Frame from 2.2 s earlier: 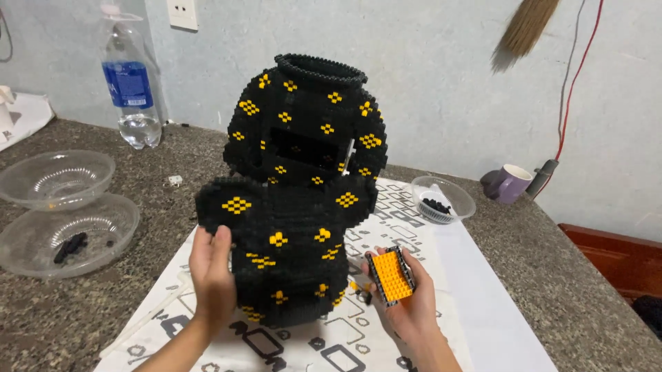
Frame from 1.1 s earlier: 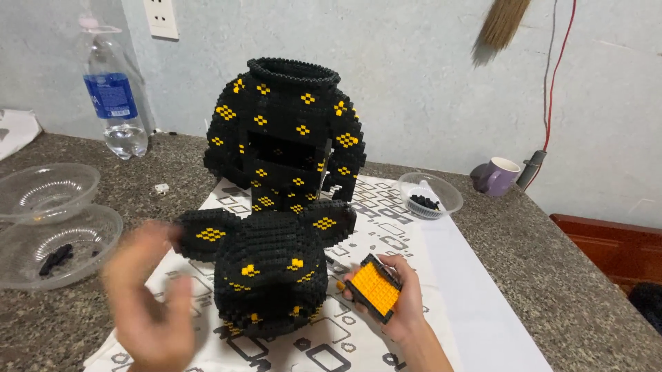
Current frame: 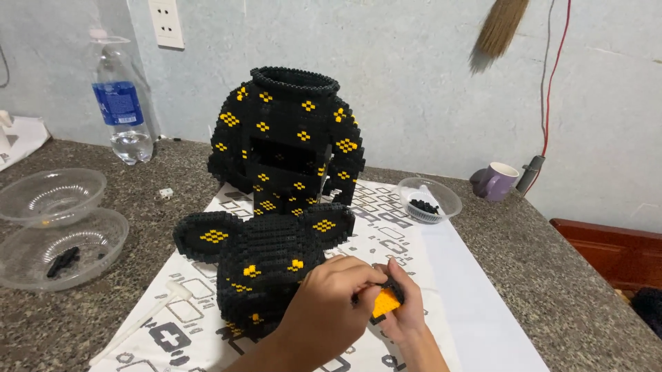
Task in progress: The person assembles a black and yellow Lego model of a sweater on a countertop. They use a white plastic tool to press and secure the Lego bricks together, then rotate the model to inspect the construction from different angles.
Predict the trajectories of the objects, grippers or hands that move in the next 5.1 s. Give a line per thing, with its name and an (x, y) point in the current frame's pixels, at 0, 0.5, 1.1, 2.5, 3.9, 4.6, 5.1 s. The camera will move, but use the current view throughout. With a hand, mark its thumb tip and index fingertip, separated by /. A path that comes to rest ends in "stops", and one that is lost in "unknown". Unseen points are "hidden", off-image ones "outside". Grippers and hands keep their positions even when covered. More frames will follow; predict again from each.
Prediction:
black and yellow Lego bear head: (265, 271) (265, 271) (265, 271) (265, 271) (265, 271) (274, 270) (275, 281)
small orange and black Lego tray: (384, 300) (382, 304) (388, 275) (365, 296) (372, 291) stops
left hand: (368, 285)/(383, 281) (365, 302)/(377, 293) (346, 280)/(356, 269) (341, 261)/(351, 248) (172, 287)/(172, 278) (157, 225)/(184, 224) (163, 222)/(184, 219)
right hand: (392, 259)/(383, 284) (388, 269)/(368, 290) (407, 240)/(376, 250) (362, 269)/(358, 259) (330, 262)/(327, 252) (313, 284)/(336, 261) (318, 280)/(334, 263)

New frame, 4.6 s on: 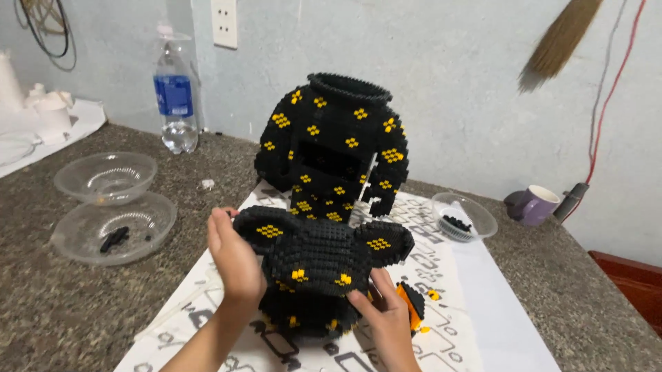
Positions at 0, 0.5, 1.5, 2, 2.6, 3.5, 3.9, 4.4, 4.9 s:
black and yellow Lego bear head: (316, 271) (316, 282) (316, 284) (318, 284) (317, 284) (317, 287) (318, 287) (317, 289) (324, 301)
left hand: (215, 215)/(237, 217) (220, 213)/(235, 212) (261, 214)/(267, 200) (373, 215)/(377, 209) (365, 204)/(370, 208) (364, 219)/(369, 212) (365, 219)/(372, 214) (369, 222)/(376, 220) (372, 236)/(375, 227)
right hand: (352, 290)/(373, 269) (359, 287)/(373, 271) (366, 278)/(365, 260) (369, 275)/(371, 274) (365, 277)/(379, 289) (361, 279)/(362, 265) (364, 279)/(384, 297) (363, 281)/(363, 268) (377, 284)/(375, 286)

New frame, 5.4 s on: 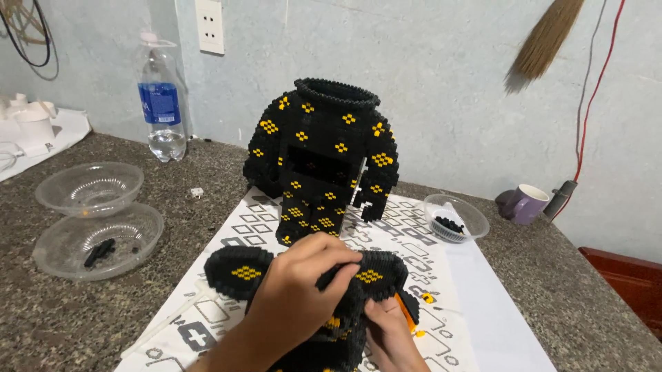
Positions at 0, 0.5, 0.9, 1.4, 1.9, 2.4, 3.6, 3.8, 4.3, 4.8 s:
left hand: (354, 264)/(357, 260) (357, 284)/(356, 274) (361, 290)/(359, 278) (359, 290)/(359, 276) (357, 274)/(365, 272) (355, 275)/(364, 275) (352, 268)/(356, 265) (353, 267)/(354, 267) (350, 279)/(360, 274) (352, 285)/(358, 274)
right hand: (364, 301)/(353, 283) (366, 310)/(355, 287) (365, 313)/(353, 288) (364, 315)/(353, 293) (367, 308)/(354, 294) (370, 305)/(379, 318) (362, 303)/(363, 299) (363, 305)/(355, 286) (364, 309)/(353, 301) (365, 312)/(353, 290)

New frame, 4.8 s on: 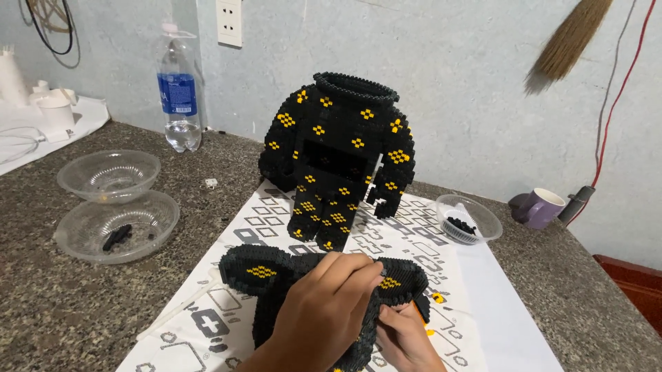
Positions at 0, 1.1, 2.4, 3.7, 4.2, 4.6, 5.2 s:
black and yellow Lego bear head: (318, 310) (320, 307) (334, 297) stops
left hand: (372, 279)/(378, 268) (374, 268)/(378, 262) (381, 343)/(400, 323) (390, 335)/(401, 321) (396, 326)/(406, 312) (398, 331)/(406, 316) (394, 332)/(403, 326)
right hand: (379, 308)/(366, 286) (375, 305)/(364, 289) (393, 328)/(409, 298) (388, 318)/(386, 309) (388, 322)/(385, 305) (391, 321)/(388, 310) (393, 323)/(408, 302)

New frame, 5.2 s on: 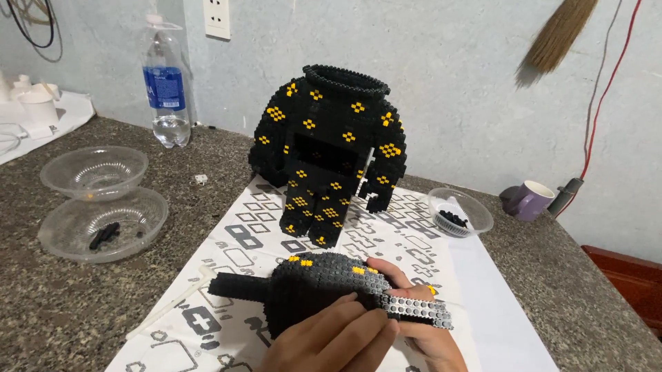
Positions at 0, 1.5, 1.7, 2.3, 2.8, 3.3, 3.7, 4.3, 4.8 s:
left hand: (385, 330)/(394, 324) (382, 328)/(391, 327) (385, 325)/(392, 323) (370, 288)/(390, 281) (392, 268)/(391, 263) (378, 329)/(395, 313) (386, 325)/(393, 327) (393, 331)/(392, 326) (393, 334)/(393, 327)
right hand: (385, 320)/(400, 298) (384, 323)/(396, 299) (382, 317)/(386, 294) (385, 306)/(377, 280) (387, 296)/(383, 270) (388, 323)/(371, 259) (387, 326)/(394, 299) stops

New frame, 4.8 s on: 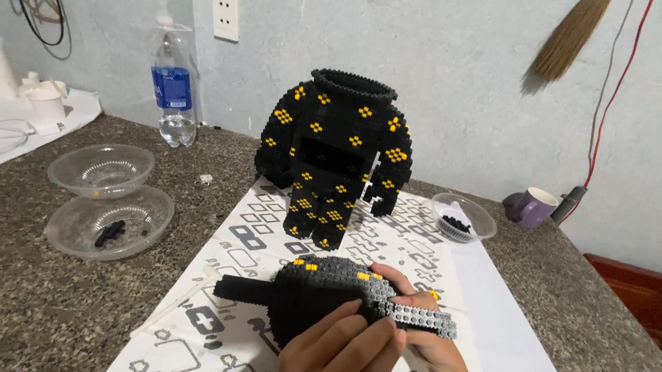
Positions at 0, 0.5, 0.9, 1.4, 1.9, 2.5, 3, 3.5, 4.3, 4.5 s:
black and yellow Lego bear head: (330, 301) (330, 300) (331, 297) (342, 300) (344, 299) (344, 294) stops
left hand: (403, 338)/(403, 331) (403, 336)/(404, 334) (398, 322)/(402, 316) (380, 271)/(396, 273) (381, 263)/(399, 268) (368, 262)/(397, 260) (403, 260)/(403, 251) (400, 254)/(402, 256) (412, 254)/(399, 262) (411, 254)/(395, 266)
right hand: (393, 325)/(399, 303) (392, 324)/(401, 302) (383, 317)/(375, 265) (396, 299)/(387, 273) (394, 300)/(384, 269) (388, 293)/(396, 305) (388, 292)/(378, 274) (387, 292)/(385, 288) (390, 294)/(379, 275) (389, 294)/(380, 276)

